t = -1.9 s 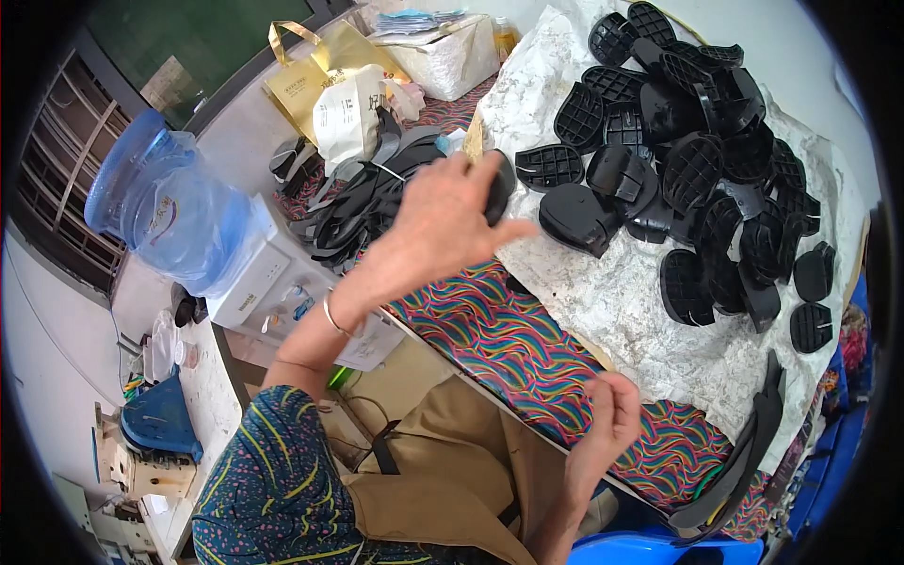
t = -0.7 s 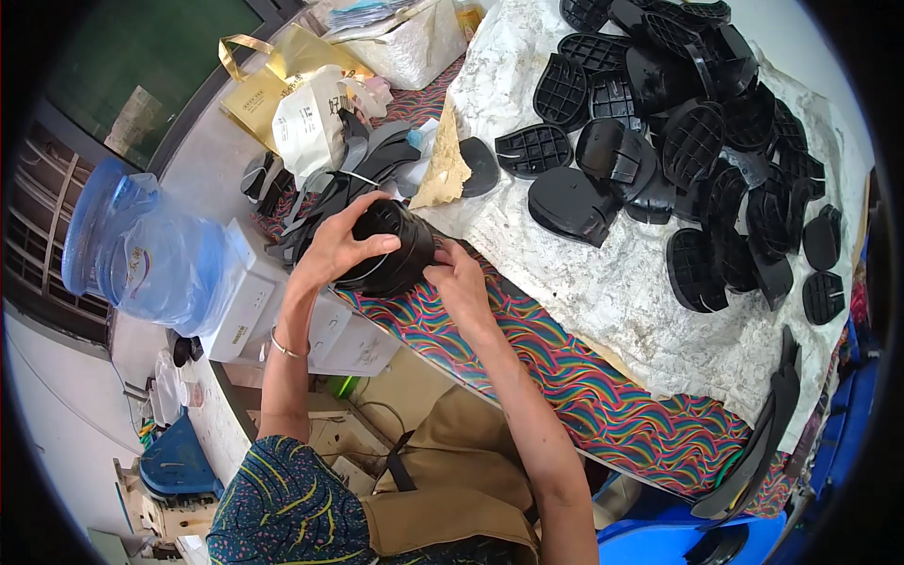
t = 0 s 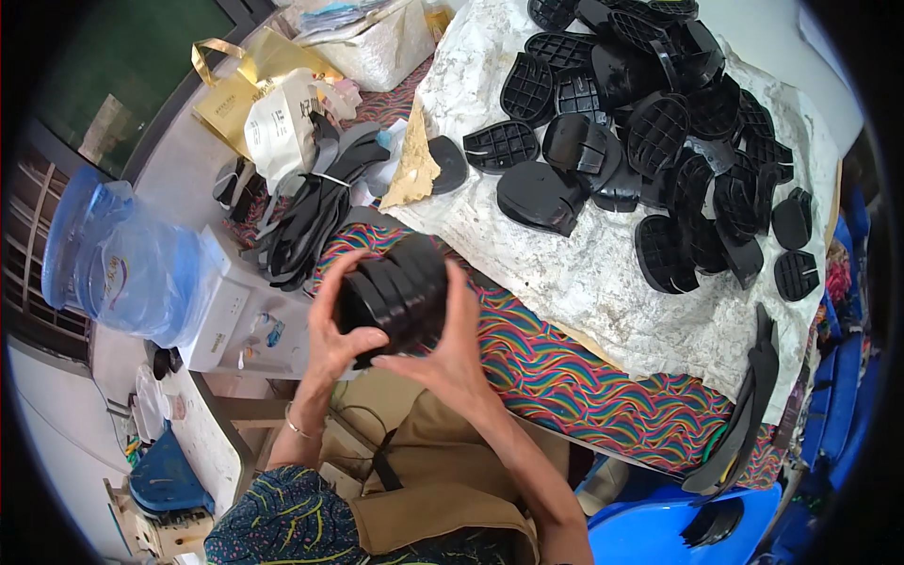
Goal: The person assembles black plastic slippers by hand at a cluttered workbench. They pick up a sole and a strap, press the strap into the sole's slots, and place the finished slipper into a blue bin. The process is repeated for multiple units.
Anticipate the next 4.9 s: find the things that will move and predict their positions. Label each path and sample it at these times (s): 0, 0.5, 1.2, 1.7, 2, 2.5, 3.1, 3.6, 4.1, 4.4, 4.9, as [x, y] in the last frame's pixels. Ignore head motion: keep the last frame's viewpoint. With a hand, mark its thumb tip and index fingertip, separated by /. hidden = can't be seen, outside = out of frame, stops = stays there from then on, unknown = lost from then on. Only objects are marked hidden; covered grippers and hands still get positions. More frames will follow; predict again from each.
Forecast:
stack of black heel blocks: [395, 297] [640, 392] [633, 383] [635, 383] [640, 392] [637, 391] [632, 389] [640, 393] [650, 394] [663, 495] [680, 534]
left hand: [390, 339]/[359, 252] [601, 393]/[617, 344] [620, 398]/[622, 343] [623, 396]/[630, 336] [628, 396]/[660, 333] [620, 394]/[658, 340] [617, 393]/[653, 341] [627, 402]/[667, 345] [636, 402]/[668, 344] [631, 529]/[706, 465] [627, 520]/[651, 506]
right hand: [384, 359]/[450, 258] [604, 432]/[699, 369] [628, 397]/[671, 362] [626, 397]/[694, 364] [664, 396]/[685, 372] [688, 386]/[683, 367] [683, 389]/[680, 369] [651, 388]/[711, 360] [599, 424]/[679, 362] [612, 514]/[696, 480] [660, 541]/[707, 547]

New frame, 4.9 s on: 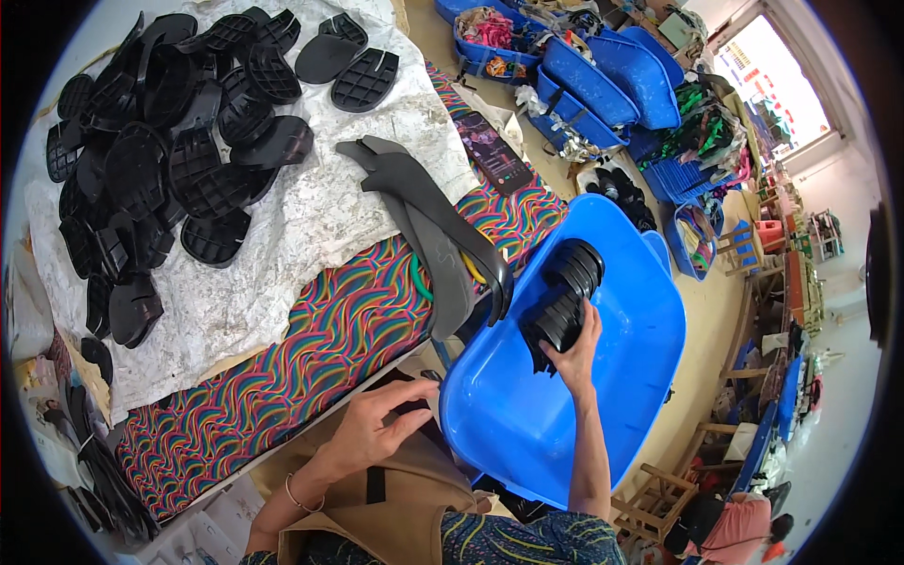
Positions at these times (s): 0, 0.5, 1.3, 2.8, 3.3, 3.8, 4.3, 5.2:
stack of black heel blocks: [552, 322] [543, 312] [549, 301] [559, 311] stops
dark grey curved strip: [442, 216] [442, 216] [442, 216] [433, 199] [697, 203] [285, 323] [284, 349] [280, 360]
black heel block with grid: [136, 171] [136, 171] [136, 171] [136, 171] [136, 171] [136, 171] [131, 157] [191, 315]
left hand: [430, 418]/[435, 385] [413, 405]/[416, 380] [412, 410]/[418, 387] [447, 282]/[445, 248] [467, 270]/[459, 224] [287, 328]/[303, 335] [137, 184]/[108, 160] [184, 363]/[170, 343]
right hand: [545, 345]/[588, 301] [538, 336]/[570, 287] [536, 334]/[555, 284] [459, 214]/[459, 215] [696, 231]/[674, 231] [328, 328]/[324, 328] [258, 299]/[255, 313] [263, 323]/[257, 312]

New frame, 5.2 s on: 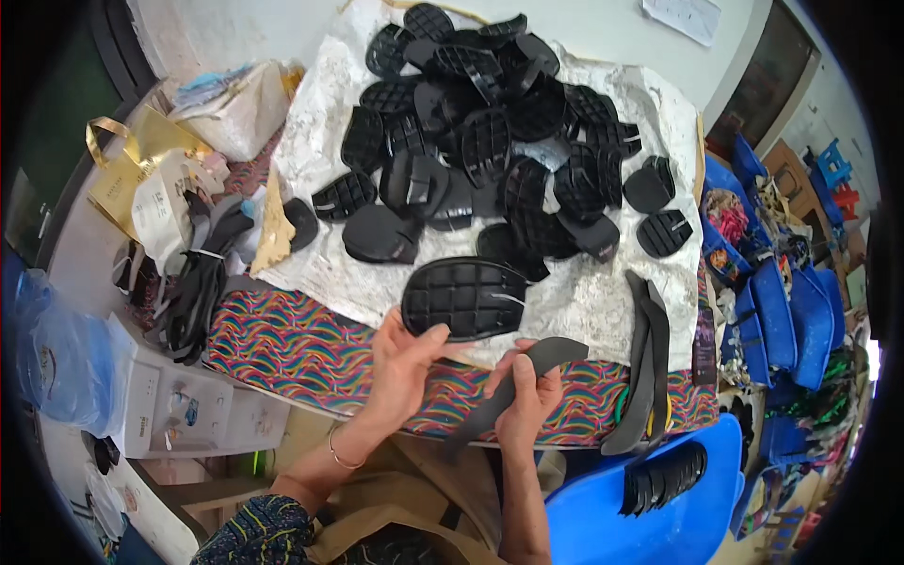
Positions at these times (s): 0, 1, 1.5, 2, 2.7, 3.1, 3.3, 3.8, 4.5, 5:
dark grey curved strip: [508, 387] [523, 387] [515, 394] [515, 395] [517, 384] [520, 379] [529, 374] [470, 432] [510, 443] [491, 436]
black heel block with grid: [465, 298] [478, 412] [486, 413] [488, 409] [499, 379] [500, 383] [506, 380] [436, 447] [463, 466] [446, 459]
left hand: [447, 329]/[439, 303] [478, 400]/[480, 372] [479, 399]/[483, 370] [481, 394]/[488, 370] [489, 362]/[490, 343] [481, 370]/[477, 342] [459, 367]/[482, 342] [465, 431]/[502, 379] [445, 459]/[496, 411] [450, 443]/[467, 412]
right hand: [524, 355]/[521, 344] [523, 396]/[515, 401] [518, 398]/[514, 383] [520, 408]/[519, 376] [513, 430]/[504, 416] [523, 418]/[522, 395] [539, 405]/[541, 381] [497, 427]/[482, 400] [558, 444]/[559, 436] [547, 468]/[550, 458]

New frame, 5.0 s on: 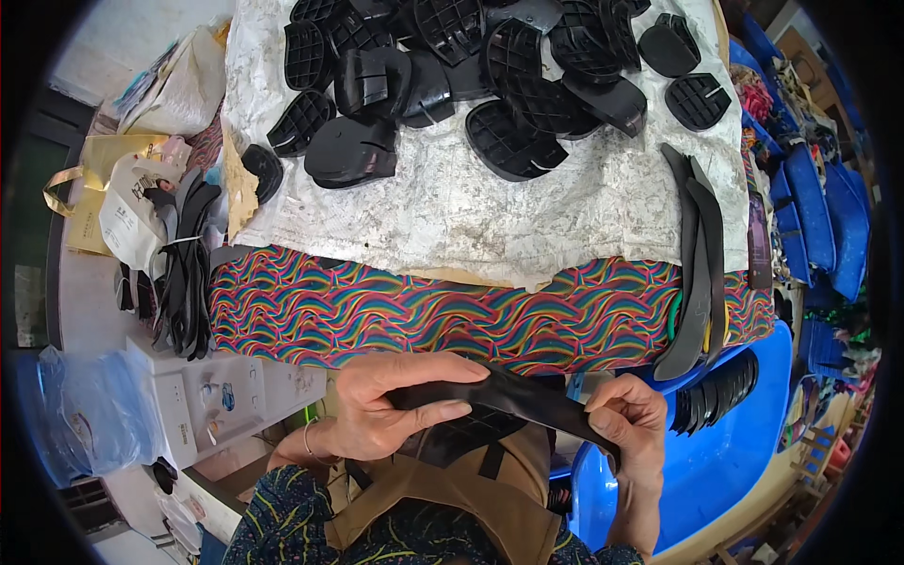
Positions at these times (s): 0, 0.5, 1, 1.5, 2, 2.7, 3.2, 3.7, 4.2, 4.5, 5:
dark grey curved strip: [516, 397] [529, 343] [535, 318] [531, 299] [536, 290] [517, 271] [523, 270] [527, 265] [532, 264] [548, 259] [593, 247]
black heel block with grid: [463, 427] [487, 387] [496, 376] [499, 362] [506, 353] [496, 338] [502, 336] [508, 331] [513, 330] [529, 330] [563, 317]
left hand: [463, 411]/[478, 368] [477, 361]/[470, 304] [488, 345]/[474, 287] [492, 325]/[477, 272] [499, 321]/[482, 265] [434, 288]/[469, 251] [450, 290]/[476, 250] [455, 284]/[482, 249] [456, 290]/[484, 246] [468, 302]/[503, 256] [473, 300]/[521, 275]
right hand: [593, 418]/[596, 403] [548, 417]/[556, 406] [547, 397]/[547, 394] [554, 379]/[547, 377] [568, 369]/[538, 335] [545, 361]/[530, 320] [535, 358]/[518, 337] [551, 344]/[539, 348] [556, 339]/[542, 336] [577, 334]/[553, 326] [605, 347]/[585, 323]

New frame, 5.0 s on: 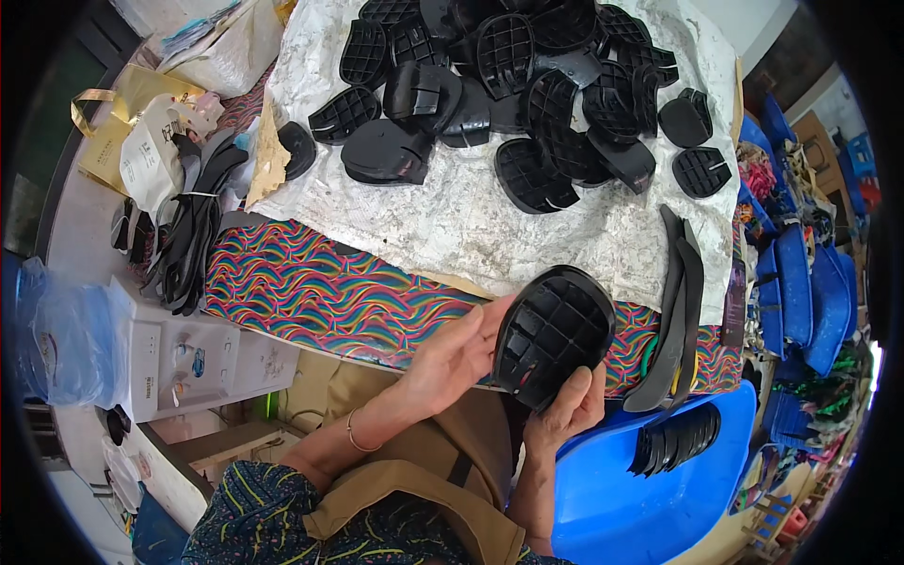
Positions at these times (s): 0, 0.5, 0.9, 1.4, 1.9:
dark grey curved strip: [589, 280] [572, 285] [559, 293] [543, 306] [523, 299]
black heel block with grid: [554, 336] [545, 339] [528, 348] [518, 360] [491, 359]
left hand: [479, 306]/[521, 295] [501, 340]/[522, 318] [500, 313]/[511, 294] [504, 320]/[512, 294] [501, 346]/[512, 265]
right hand: [588, 367]/[571, 346] [576, 365]/[565, 341] [563, 369]/[549, 350] [553, 374]/[541, 349] [536, 369]/[541, 326]

